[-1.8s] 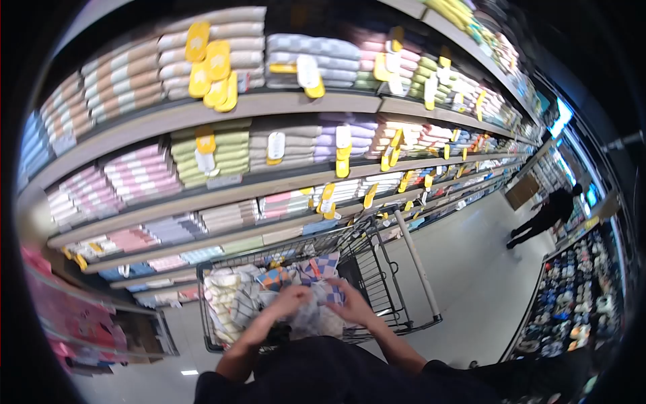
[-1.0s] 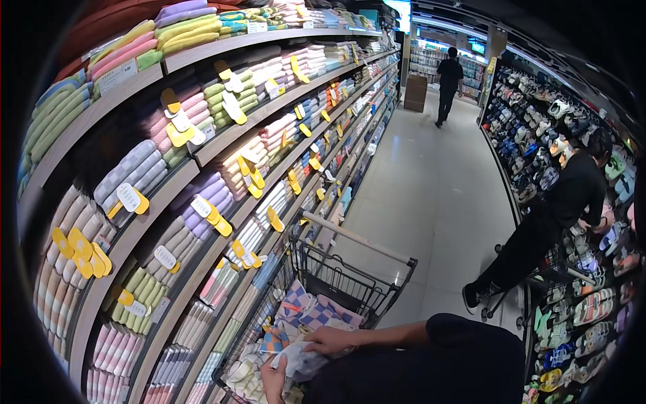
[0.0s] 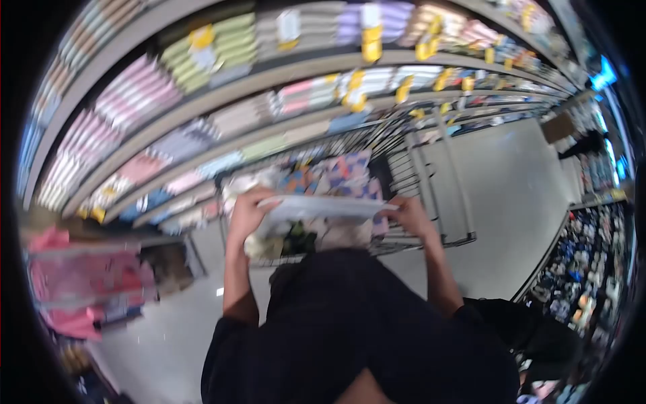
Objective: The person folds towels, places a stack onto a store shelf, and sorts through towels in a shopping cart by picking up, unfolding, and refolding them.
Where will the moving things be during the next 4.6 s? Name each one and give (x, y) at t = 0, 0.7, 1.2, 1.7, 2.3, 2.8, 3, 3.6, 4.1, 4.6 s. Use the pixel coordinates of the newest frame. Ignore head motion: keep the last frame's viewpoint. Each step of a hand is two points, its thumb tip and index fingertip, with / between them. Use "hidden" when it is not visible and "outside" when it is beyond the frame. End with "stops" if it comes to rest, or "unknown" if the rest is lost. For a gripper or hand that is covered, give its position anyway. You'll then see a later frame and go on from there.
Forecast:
gray and white checkered towel: (325, 208) (323, 203) (327, 200) (327, 204) (338, 208) (340, 170) (335, 188) (327, 208) stops
left hand: (277, 203)/(276, 196) (271, 198)/(273, 194) (267, 197)/(268, 189) (268, 200)/(267, 197) (279, 219)/(281, 214) (264, 177)/(268, 166) (275, 228)/(281, 223) (284, 198)/(285, 198) (294, 195)/(292, 194) (288, 194)/(285, 191)
right hand: (383, 215)/(386, 212) (391, 197)/(390, 197) (398, 189)/(397, 187) (401, 192)/(399, 190) (408, 187)/(407, 184) (421, 168)/(422, 162) (404, 216)/(401, 213) (368, 194)/(370, 192) (359, 191)/(362, 187) (358, 188)/(360, 186)

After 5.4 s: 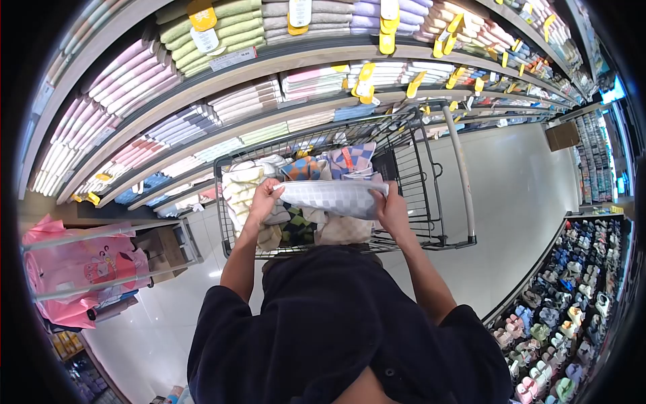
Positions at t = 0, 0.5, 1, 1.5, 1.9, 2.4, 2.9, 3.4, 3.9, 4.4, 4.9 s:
gray and white checkered towel: (330, 197) (293, 186) (303, 191) (292, 174) (347, 158) (338, 172) (334, 181) (340, 179) (328, 161) (338, 158) (343, 175)
left hand: (283, 188)/(281, 186) (281, 185)/(294, 179) (283, 179)/(298, 170) (278, 169)/(298, 157) (370, 179)/(366, 145) (358, 165)/(341, 132) (322, 151)/(314, 146) (303, 137)/(289, 123) (301, 150)/(298, 138) (303, 157)/(296, 147) (303, 168)/(296, 158)
right hand: (373, 191)/(381, 190) (284, 236)/(281, 217) (276, 170)/(286, 153) (299, 174)/(304, 152) (389, 157)/(368, 136) (362, 156)/(343, 143) (368, 156)/(340, 154) (379, 155)/(345, 152) (388, 148)/(351, 145) (378, 157)/(378, 136) (372, 192)/(391, 157)

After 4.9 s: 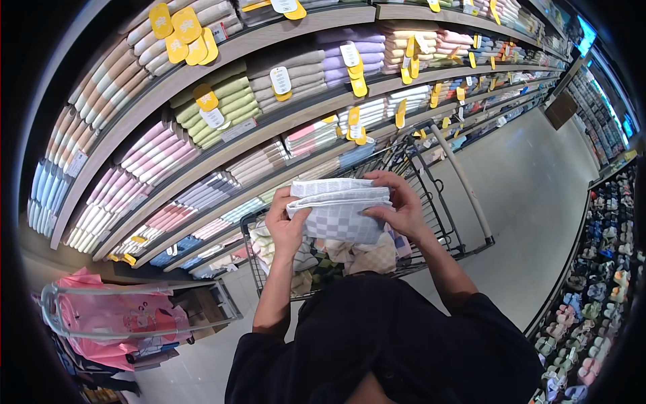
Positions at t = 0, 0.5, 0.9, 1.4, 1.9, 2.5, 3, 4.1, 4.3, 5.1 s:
gray and white checkered towel: (341, 207) (342, 211) (342, 224) (346, 231) (354, 231) (346, 215) (349, 211) outside outside hidden
left hand: (309, 208)/(302, 200) (317, 222)/(310, 213) (309, 220)/(305, 216) (307, 213)/(300, 210) (326, 224)/(328, 205) (316, 204)/(322, 196) (327, 222)/(326, 204) outside outside outside/(349, 1)
right hand: (369, 215)/(376, 182) (373, 211)/(376, 200) (372, 217)/(378, 211) (370, 205)/(373, 198) (373, 197)/(371, 194) (372, 217)/(367, 209) (374, 216)/(369, 199) outside outside (386, 259)/(386, 258)

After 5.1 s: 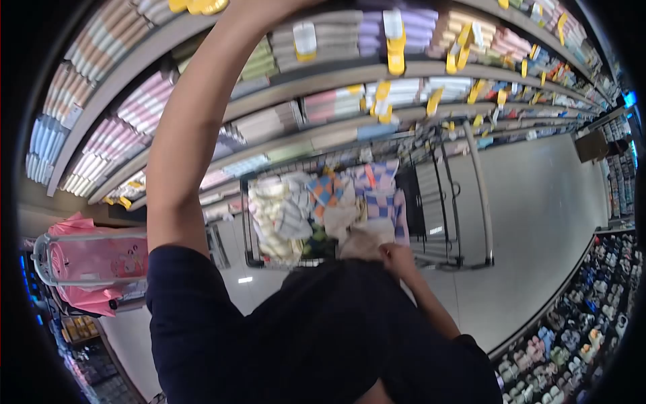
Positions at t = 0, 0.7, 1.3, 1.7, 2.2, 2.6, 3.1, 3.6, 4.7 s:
cream and peach checkered towel: (340, 219) (340, 219) (347, 216) (342, 217) (344, 218) (342, 203) (311, 178) (253, 168) (235, 209)
cream and peach checkered towel: (361, 243) (366, 240) (366, 240) (366, 240) (365, 239) (370, 228) (374, 192) (462, 181) (449, 208)
left hand: outside (323, 246)/(318, 248) (334, 230)/(329, 228) (332, 213)/(332, 215) (336, 218)/(331, 205) (324, 207)/(337, 205) (277, 181)/(300, 165) (226, 186)/(236, 160) (189, 202)/(207, 173)
right hand: (381, 251)/(382, 250) (397, 249)/(398, 251) (401, 248)/(401, 250) (383, 254)/(384, 250) (378, 235)/(383, 229) (386, 222)/(377, 220) (414, 186)/(396, 172) (500, 192)/(494, 173) (494, 199)/(484, 187)

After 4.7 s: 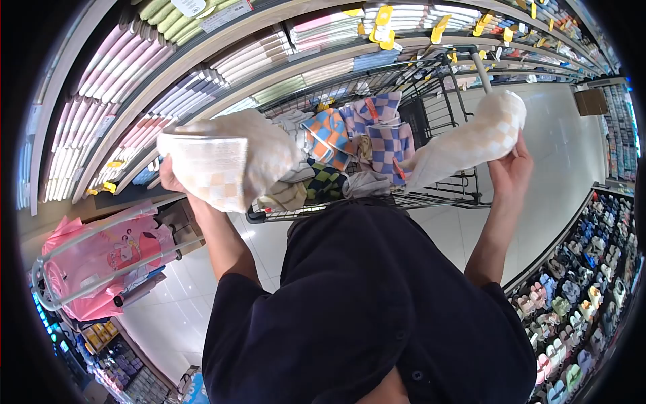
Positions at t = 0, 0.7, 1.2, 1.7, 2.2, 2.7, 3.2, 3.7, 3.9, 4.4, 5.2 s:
cream and peach checkered towel: (224, 160) (325, 132) (325, 132) (325, 132) (325, 132) (325, 141) (336, 140) (337, 161) (341, 172) (394, 166) (404, 160)
olive-striped cream towel with red band: (363, 149) (363, 149) (370, 148) (427, 122) (390, 160) (398, 130) stops
orange and blue checkered towel: (329, 137) (329, 137) (329, 137) (329, 137) (329, 137) (329, 137) (329, 137) (329, 137) (329, 137) (329, 137) (353, 134)
left hand: (168, 161)/(184, 122) (225, 127)/(236, 130) (241, 148)/(252, 152) (341, 121)/(348, 118) (356, 165)/(362, 141) (321, 138)/(315, 108) (341, 184)/(340, 176) (337, 154)/(331, 139) (354, 176)/(350, 164) (394, 205)/(394, 194) (350, 162)/(350, 149)
right hand: (520, 133)/(508, 120) (376, 130)/(372, 131) (379, 151)/(378, 148) (464, 121)/(452, 116) (419, 155)/(413, 151) (418, 178)/(423, 165) (423, 189)/(421, 184) (423, 190)/(421, 186) (424, 189)/(421, 186) (420, 162)/(403, 157) (398, 187)/(411, 173)

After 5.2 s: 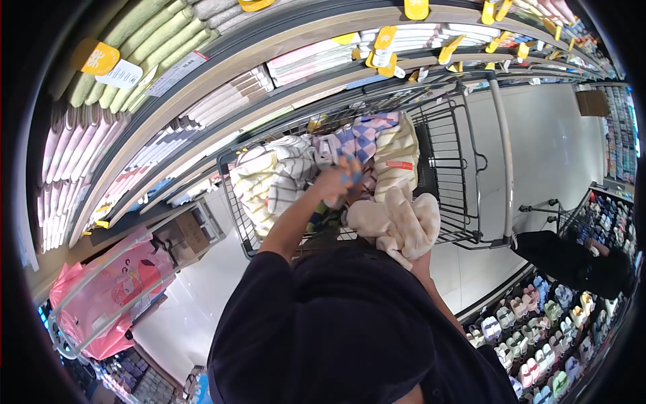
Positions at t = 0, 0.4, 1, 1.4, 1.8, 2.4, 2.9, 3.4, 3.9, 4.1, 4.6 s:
cream and peach checkered towel: (402, 222) (388, 219) (383, 216) (379, 217) (367, 213) (375, 211) (391, 213) stops
orange and blue checkered towel: (348, 174) (357, 174) (388, 175) (371, 167) (371, 167) (371, 167) hidden hidden hidden hidden hidden
yellow-striped white towel: (256, 188) (256, 188) (256, 188) (256, 188) (259, 192) (312, 201) (346, 192) (328, 195) stops
gray-striped white towel: (292, 168) (292, 168) (292, 168) (292, 167) (292, 170) (326, 166) (320, 156) (307, 157) (311, 162) (325, 151) (320, 154)
left hand: (345, 193)/(344, 177) (348, 160)/(337, 147) (366, 200)/(361, 193) (307, 182)/(307, 156) (285, 183)/(261, 159) (315, 185)/(301, 172) (328, 186)/(321, 179) (307, 198)/(289, 191) (295, 163)/(287, 160) (320, 177)/(319, 168) (291, 167)/(287, 157)
right hand: (394, 248)/(408, 228) (385, 248)/(393, 231) (385, 234)/(397, 217) (382, 235)/(396, 218) (373, 219)/(377, 208) (385, 217)/(384, 207) (398, 231)/(395, 223) (395, 231)/(394, 225) (397, 233)/(395, 229) (396, 234)/(394, 225) (389, 233)/(388, 225)

